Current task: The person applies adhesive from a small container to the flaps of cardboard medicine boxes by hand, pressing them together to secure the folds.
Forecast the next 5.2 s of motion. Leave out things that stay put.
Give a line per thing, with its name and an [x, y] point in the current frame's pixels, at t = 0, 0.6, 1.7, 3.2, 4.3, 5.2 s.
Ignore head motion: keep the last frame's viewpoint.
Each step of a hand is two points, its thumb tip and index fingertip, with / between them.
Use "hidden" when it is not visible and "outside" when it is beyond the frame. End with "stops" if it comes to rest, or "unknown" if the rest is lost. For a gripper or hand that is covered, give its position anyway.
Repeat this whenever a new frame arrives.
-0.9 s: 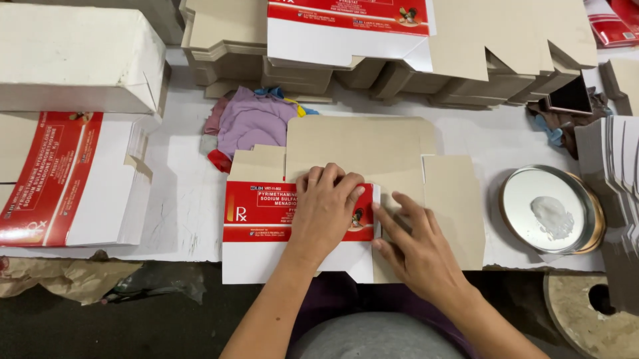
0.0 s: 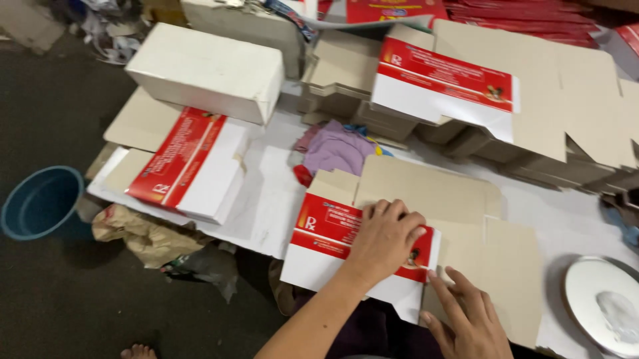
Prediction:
red and white cardboard medicine box: [411, 235] [415, 233] [400, 235] stops
left hand: [422, 230]/[419, 223] [424, 230]/[420, 224] [415, 232]/[414, 227] [421, 238]/[416, 231] [427, 324]/[410, 311] [374, 240]/[370, 234]
right hand: [423, 316]/[428, 279] [449, 298]/[461, 272] [435, 263]/[445, 224] [407, 287]/[442, 223] [429, 263]/[456, 221] [427, 262]/[449, 223]

